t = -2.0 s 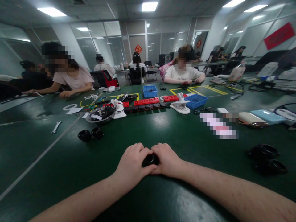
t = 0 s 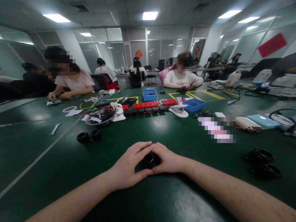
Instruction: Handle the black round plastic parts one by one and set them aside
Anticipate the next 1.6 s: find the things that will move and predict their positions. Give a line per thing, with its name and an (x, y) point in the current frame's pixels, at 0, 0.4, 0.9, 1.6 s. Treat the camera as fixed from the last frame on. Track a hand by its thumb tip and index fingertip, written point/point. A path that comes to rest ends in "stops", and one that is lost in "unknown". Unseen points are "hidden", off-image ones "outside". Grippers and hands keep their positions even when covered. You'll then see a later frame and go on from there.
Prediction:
left hand: (149, 170)/(155, 149) (148, 164)/(155, 156) (150, 169)/(157, 153) (155, 163)/(151, 152)
right hand: (150, 175)/(146, 154) (148, 172)/(149, 158) (150, 172)/(143, 156) (147, 170)/(148, 155)

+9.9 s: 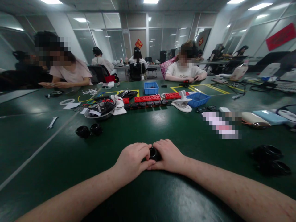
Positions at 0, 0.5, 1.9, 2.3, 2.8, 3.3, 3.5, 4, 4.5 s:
left hand: (151, 161)/(147, 159) (149, 154)/(147, 157) (150, 156)/(161, 146) (150, 156)/(160, 150) (150, 158)/(159, 150) (147, 159)/(164, 154) (148, 160)/(163, 153) (150, 161)/(162, 152) (148, 159)/(160, 150)
right hand: (147, 168)/(154, 154) (156, 172)/(149, 154) (152, 165)/(148, 150) (153, 170)/(151, 152) (152, 168)/(153, 153) (157, 168)/(151, 155) (155, 169)/(153, 155) (153, 172)/(151, 152) (152, 167)/(153, 153)

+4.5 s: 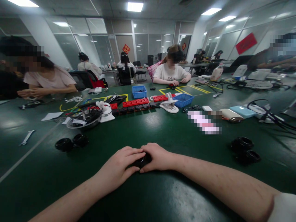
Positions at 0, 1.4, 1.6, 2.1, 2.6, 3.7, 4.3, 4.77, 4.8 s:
black round plastic part: (142, 160) (142, 164) (140, 163) (145, 168) (141, 165) (143, 164) (141, 162) (143, 165) (143, 165)
left hand: (135, 165)/(147, 154) (139, 171)/(148, 158) (139, 170)/(144, 156) (139, 176)/(153, 166) (139, 172)/(145, 159) (137, 171)/(146, 158) (135, 168)/(144, 156) (136, 172)/(149, 161) (135, 172)/(149, 161)
right hand: (140, 174)/(141, 159) (141, 178)/(141, 163) (136, 179)/(140, 161) (147, 182)/(143, 165) (136, 183)/(138, 162) (141, 181)/(139, 164) (135, 177)/(141, 161) (145, 177)/(141, 165) (145, 177)/(142, 164)

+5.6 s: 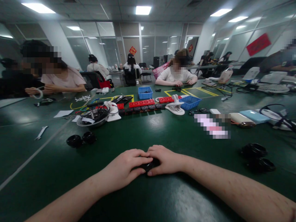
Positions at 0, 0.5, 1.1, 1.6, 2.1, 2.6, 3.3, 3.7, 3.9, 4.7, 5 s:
left hand: (142, 170)/(155, 161) (143, 167)/(155, 158) (142, 170)/(155, 162) (143, 166)/(154, 157) (143, 165)/(153, 157) (143, 172)/(156, 165) (143, 167)/(153, 158) (143, 169)/(154, 161) (142, 165)/(151, 155) (142, 168)/(154, 161) (142, 167)/(153, 160)
right hand: (148, 177)/(145, 163) (146, 175)/(146, 162) (149, 177)/(147, 164) (144, 178)/(145, 157) (146, 174)/(146, 159) (151, 180)/(147, 164) (145, 178)/(144, 157) (147, 177)/(148, 162) (142, 175)/(147, 160) (147, 176)/(145, 161) (144, 177)/(144, 159)

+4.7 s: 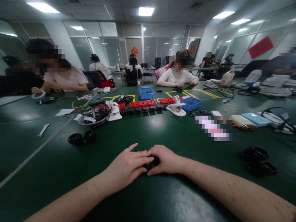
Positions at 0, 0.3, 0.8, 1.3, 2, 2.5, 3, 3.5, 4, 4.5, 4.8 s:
left hand: (143, 168)/(155, 161) (143, 167)/(154, 160) (144, 171)/(156, 164) (143, 168)/(154, 160) (144, 165)/(152, 155) (144, 171)/(156, 163) (144, 168)/(155, 161) (144, 165)/(153, 156) (143, 167)/(154, 161) (144, 164)/(152, 155) (142, 168)/(154, 161)
right hand: (148, 177)/(145, 161) (144, 177)/(145, 159) (149, 179)/(148, 165) (148, 181)/(145, 161) (144, 173)/(148, 157) (152, 176)/(149, 163) (149, 180)/(146, 159) (146, 172)/(148, 158) (150, 174)/(147, 161) (144, 172)/(148, 157) (150, 176)/(146, 160)

